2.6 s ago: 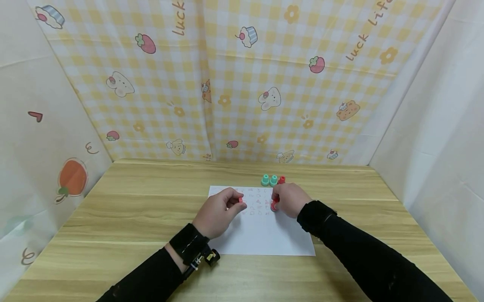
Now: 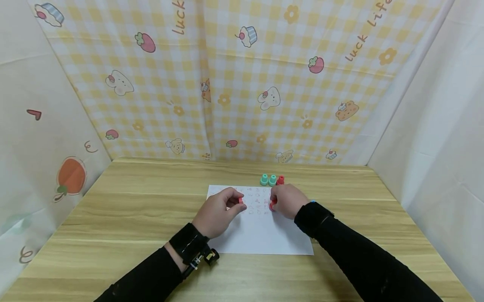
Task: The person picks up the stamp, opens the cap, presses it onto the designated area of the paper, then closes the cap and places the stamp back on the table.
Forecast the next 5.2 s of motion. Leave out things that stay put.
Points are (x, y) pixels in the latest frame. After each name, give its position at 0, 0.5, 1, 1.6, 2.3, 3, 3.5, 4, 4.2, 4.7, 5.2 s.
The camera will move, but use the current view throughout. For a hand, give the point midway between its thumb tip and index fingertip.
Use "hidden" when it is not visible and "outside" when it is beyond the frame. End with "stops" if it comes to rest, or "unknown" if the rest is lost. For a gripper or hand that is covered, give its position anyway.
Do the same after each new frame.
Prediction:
red stamp: (272, 206) (272, 205) (273, 205) (272, 205) (273, 206) (276, 189) (258, 202) (254, 206) stops
red stamp cap: (240, 200) (241, 200) (240, 200) (240, 200) (240, 200) (241, 201) (245, 203) stops
right hand: (270, 207) (270, 208) (269, 207) (270, 208) (269, 208) (273, 191) (257, 204) (253, 209) stops

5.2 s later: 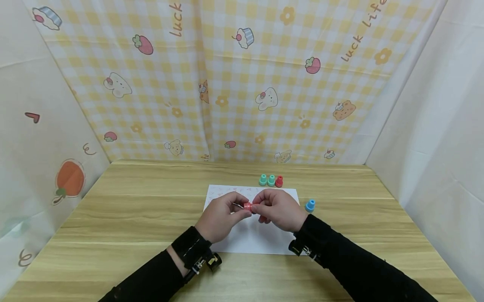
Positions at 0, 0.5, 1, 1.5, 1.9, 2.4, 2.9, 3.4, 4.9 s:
red stamp: (250, 206) (249, 206) (250, 207) (249, 206) (250, 206) (253, 203) (285, 178) (288, 179) (288, 182)
red stamp cap: (246, 206) (245, 206) (245, 207) (245, 206) (246, 206) (249, 206) (284, 182) (288, 182) (287, 186)
right hand: (249, 210) (249, 209) (249, 210) (249, 210) (249, 210) (253, 205) (283, 176) (287, 175) (292, 180)

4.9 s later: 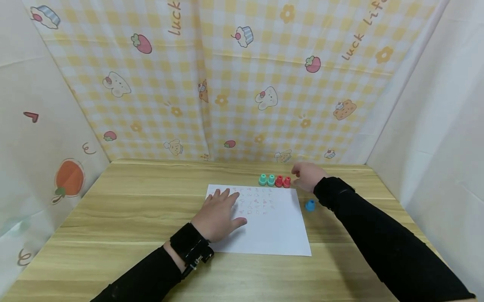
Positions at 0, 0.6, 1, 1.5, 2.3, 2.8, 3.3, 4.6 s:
blue stamp: (310, 205) (310, 205) (310, 206) (298, 203) (260, 209) (251, 208) stops
blue stamp cap: (309, 209) (309, 209) (309, 209) (297, 206) (257, 209) (247, 209) stops
right hand: (292, 180) (306, 203) (309, 207) (296, 202) (260, 208) (250, 210) stops

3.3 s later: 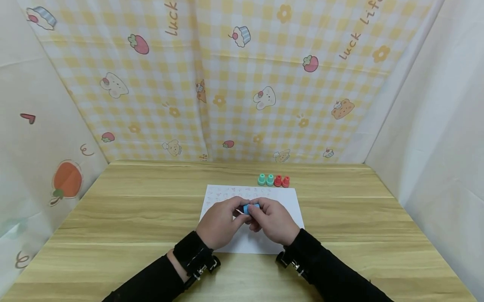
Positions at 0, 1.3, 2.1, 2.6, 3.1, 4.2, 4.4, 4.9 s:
blue stamp: (252, 207) (251, 211) (251, 211) (251, 209) (253, 207) (272, 206) stops
blue stamp cap: (246, 209) (247, 212) (247, 212) (246, 210) (244, 207) (238, 201) stops
left hand: (248, 212) (248, 217) (248, 217) (248, 214) (246, 210) (240, 205) stops
right hand: (243, 211) (245, 212) (246, 211) (248, 210) (253, 205) (269, 206) stops

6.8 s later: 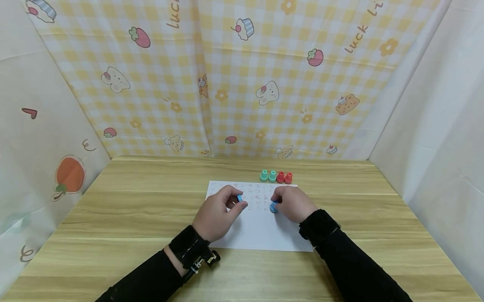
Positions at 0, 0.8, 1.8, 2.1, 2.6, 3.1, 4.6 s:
blue stamp: (274, 207) (273, 207) (273, 207) (273, 207) (273, 207) (275, 202) (256, 205)
blue stamp cap: (240, 198) (240, 198) (241, 199) (240, 198) (240, 199) (241, 199) (249, 206)
left hand: (243, 201) (242, 201) (243, 201) (243, 201) (243, 201) (243, 202) (251, 210)
right hand: (272, 207) (269, 207) (269, 208) (269, 208) (269, 208) (273, 202) (259, 208)

